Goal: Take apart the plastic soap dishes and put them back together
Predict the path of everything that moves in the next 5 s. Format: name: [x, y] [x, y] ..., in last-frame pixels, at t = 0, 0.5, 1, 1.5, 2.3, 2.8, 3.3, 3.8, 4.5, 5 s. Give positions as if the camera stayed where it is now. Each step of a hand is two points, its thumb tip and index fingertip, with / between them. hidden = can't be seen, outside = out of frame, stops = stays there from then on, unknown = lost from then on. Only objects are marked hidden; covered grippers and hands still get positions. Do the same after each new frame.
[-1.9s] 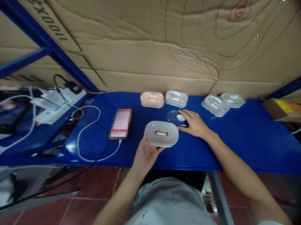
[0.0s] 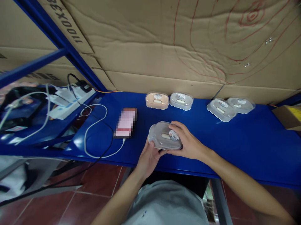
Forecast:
clear soap dish lid with sticker: [167, 134] [148, 121] [154, 118] stops
grey slotted soap dish tray: [165, 136] [148, 124] [154, 119] stops
clear soap dish lid with sticker: [222, 109] [222, 109] [219, 108] [203, 131] [186, 117] [188, 117] stops
grey slotted soap dish tray: [222, 111] [222, 111] [218, 110] [202, 133] [186, 157] [180, 148] [185, 145] [183, 133] [182, 131] [174, 141]
cream soap dish base: hidden hidden hidden hidden [186, 160] [179, 152] [179, 160] [173, 165] [158, 153] [168, 142]
left hand: [153, 140]/[157, 130] [154, 149]/[152, 136] [163, 152]/[167, 147] [170, 157]/[171, 143] [177, 172]/[179, 144] [178, 163]/[167, 136] [173, 167]/[171, 141] [169, 184]/[160, 152] [151, 154]/[152, 144] [164, 142]/[167, 135]
right hand: [167, 153]/[168, 125] [154, 131]/[153, 108] [210, 114]/[217, 104] [201, 139]/[202, 115] [180, 127]/[182, 109] [183, 162]/[175, 141] [188, 155]/[181, 136] [185, 150]/[178, 131] [182, 144]/[179, 125] [173, 158]/[172, 133]

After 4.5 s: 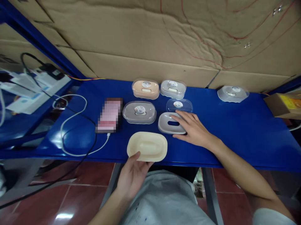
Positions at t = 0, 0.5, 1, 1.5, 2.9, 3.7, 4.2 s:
clear soap dish lid with sticker: [179, 106] [179, 106] [177, 108] [170, 122] [163, 105] stops
grey slotted soap dish tray: [173, 123] [161, 134] [158, 133] [160, 136] [163, 107] stops
cream soap dish base: [147, 147] [157, 135] [162, 137] [165, 138] hidden hidden hidden
clear soap dish lid with sticker: [233, 92] [233, 92] [233, 92] [233, 92] [233, 92] [220, 123] [174, 147]
grey slotted soap dish tray: [233, 94] [233, 94] [233, 94] [233, 94] [233, 94] [219, 126] [172, 150]
left hand: [139, 149]/[141, 137] [152, 135]/[157, 127] [152, 132]/[157, 127] [150, 129]/[161, 122] [149, 132]/[149, 120] [166, 159]/[172, 139] [170, 163]/[168, 134]
right hand: [173, 136]/[169, 116] [163, 151]/[161, 126] [177, 124]/[177, 105] [172, 134]/[174, 114] [192, 102]/[191, 88] [208, 131]/[208, 114] [181, 161]/[172, 135]

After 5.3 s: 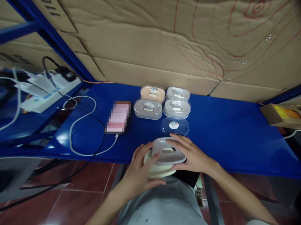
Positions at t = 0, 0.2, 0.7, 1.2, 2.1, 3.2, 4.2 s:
clear soap dish lid with sticker: [175, 126] [175, 126] [175, 126] [175, 126] [175, 145] [171, 147] [183, 88]
grey slotted soap dish tray: [168, 151] [171, 150] [188, 148] [171, 158] [165, 151] [170, 149] [183, 90]
cream soap dish base: [160, 165] [158, 164] [169, 172] [170, 161] [164, 154] hidden hidden
left hand: [163, 180]/[160, 153] [156, 175]/[157, 157] [161, 186]/[167, 170] [168, 176]/[154, 140] [149, 146]/[155, 137] [153, 139]/[155, 131] [157, 140]/[157, 125]
right hand: [171, 169]/[166, 143] [174, 166]/[171, 140] [188, 163]/[190, 140] [170, 179]/[171, 150] [177, 160]/[175, 138] [172, 167]/[171, 140] [184, 100]/[189, 86]

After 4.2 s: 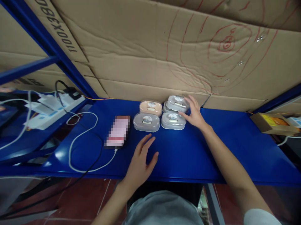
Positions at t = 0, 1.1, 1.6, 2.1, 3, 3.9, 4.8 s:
clear soap dish lid with sticker: [146, 121] [146, 121] [146, 121] [146, 121] [149, 128] [145, 147] [148, 126]
grey slotted soap dish tray: [146, 123] [146, 123] [146, 123] [146, 123] [149, 130] [144, 150] [138, 149]
clear soap dish lid with sticker: [173, 119] [173, 135] [178, 122] stops
grey slotted soap dish tray: [173, 121] [168, 156] [167, 153] [174, 147] [176, 137] [172, 140] [172, 140]
cream soap dish base: hidden [169, 159] [167, 156] [172, 160] [173, 164] stops
left hand: [155, 152]/[155, 137] [167, 159]/[156, 133] [165, 167]/[160, 141] [171, 168]/[159, 137] [149, 137]/[151, 126] [142, 159]/[141, 144] [137, 157]/[126, 141]
right hand: [179, 113]/[183, 100] [175, 147]/[170, 130] [175, 144]/[171, 125] [177, 158]/[169, 141] [175, 148]/[171, 131] [157, 164]/[146, 132] [145, 145]/[139, 128]

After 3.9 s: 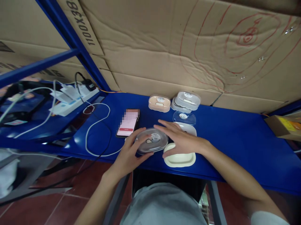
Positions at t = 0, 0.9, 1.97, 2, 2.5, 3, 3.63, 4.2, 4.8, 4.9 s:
clear soap dish lid with sticker: [152, 139] [156, 120] [159, 117] stops
grey slotted soap dish tray: [151, 142] [146, 141] [148, 137] [148, 137] [153, 131] stops
cream soap dish base: hidden hidden [142, 161] [142, 161] [147, 153] stops
clear soap dish lid with sticker: [184, 117] [184, 117] [184, 117] [184, 117] [184, 117] [184, 117] [184, 117] [184, 117] [184, 128] [186, 128]
grey slotted soap dish tray: [185, 130] [185, 130] [185, 130] [185, 130] [185, 130] [185, 130] [185, 134] [179, 152] stops
cream soap dish base: [180, 156] [180, 156] [180, 156] [180, 156] [180, 156] [184, 162] [176, 160] [178, 157] stops
left hand: [149, 150]/[150, 136] [145, 147]/[136, 131] [134, 174]/[142, 166] [133, 175]/[142, 166] [138, 166]/[147, 159] [163, 181]/[168, 177] [159, 155]/[170, 148] [167, 152]/[170, 144] stops
right hand: [163, 156]/[155, 125] [153, 137]/[147, 121] [148, 149]/[146, 132] [148, 150]/[146, 132] [177, 151]/[170, 139] [188, 178]/[186, 170] [189, 147]/[184, 140] [188, 159]/[179, 152] [183, 137]/[184, 122] [185, 137]/[185, 122]

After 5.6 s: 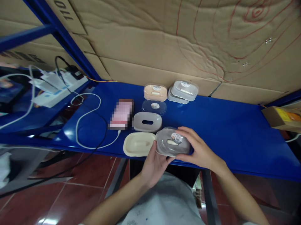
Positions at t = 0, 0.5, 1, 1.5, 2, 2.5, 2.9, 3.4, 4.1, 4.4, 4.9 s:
grey slotted soap dish tray: [147, 122] [147, 122] [147, 122] [147, 122] [147, 122] [147, 122] [147, 122] [147, 122] [146, 122] [142, 132] [142, 138]
cream soap dish base: [140, 144] [140, 144] [140, 144] [140, 144] [140, 144] [140, 144] [147, 148] [154, 151] [140, 151] [142, 147] [143, 143]
clear soap dish lid with sticker: [174, 140] [172, 141] [174, 147] [177, 153] [177, 153] [199, 130] [203, 111] stops
grey slotted soap dish tray: [172, 142] [169, 143] [169, 147] [171, 152] [172, 151] [196, 131] [202, 113] stops
cream soap dish base: [172, 147] [169, 147] [167, 149] [167, 152] [168, 152] hidden hidden hidden hidden hidden hidden
left hand: [156, 139]/[166, 133] [155, 140]/[167, 134] [157, 149]/[165, 138] [160, 162]/[172, 147] [160, 160]/[168, 142] [151, 160]/[155, 145] [147, 162]/[150, 147] [153, 164]/[148, 144] [127, 152]/[136, 140] [119, 144]/[138, 135] [133, 140]/[140, 132]
right hand: [176, 156]/[175, 132] [173, 159]/[173, 134] [176, 161]/[175, 132] [180, 164]/[182, 139] [180, 165]/[181, 139] [197, 142]/[201, 118] [188, 129]/[189, 112] [159, 167]/[152, 143] [154, 133]/[148, 128] [155, 145]/[147, 137] [153, 154]/[145, 150]

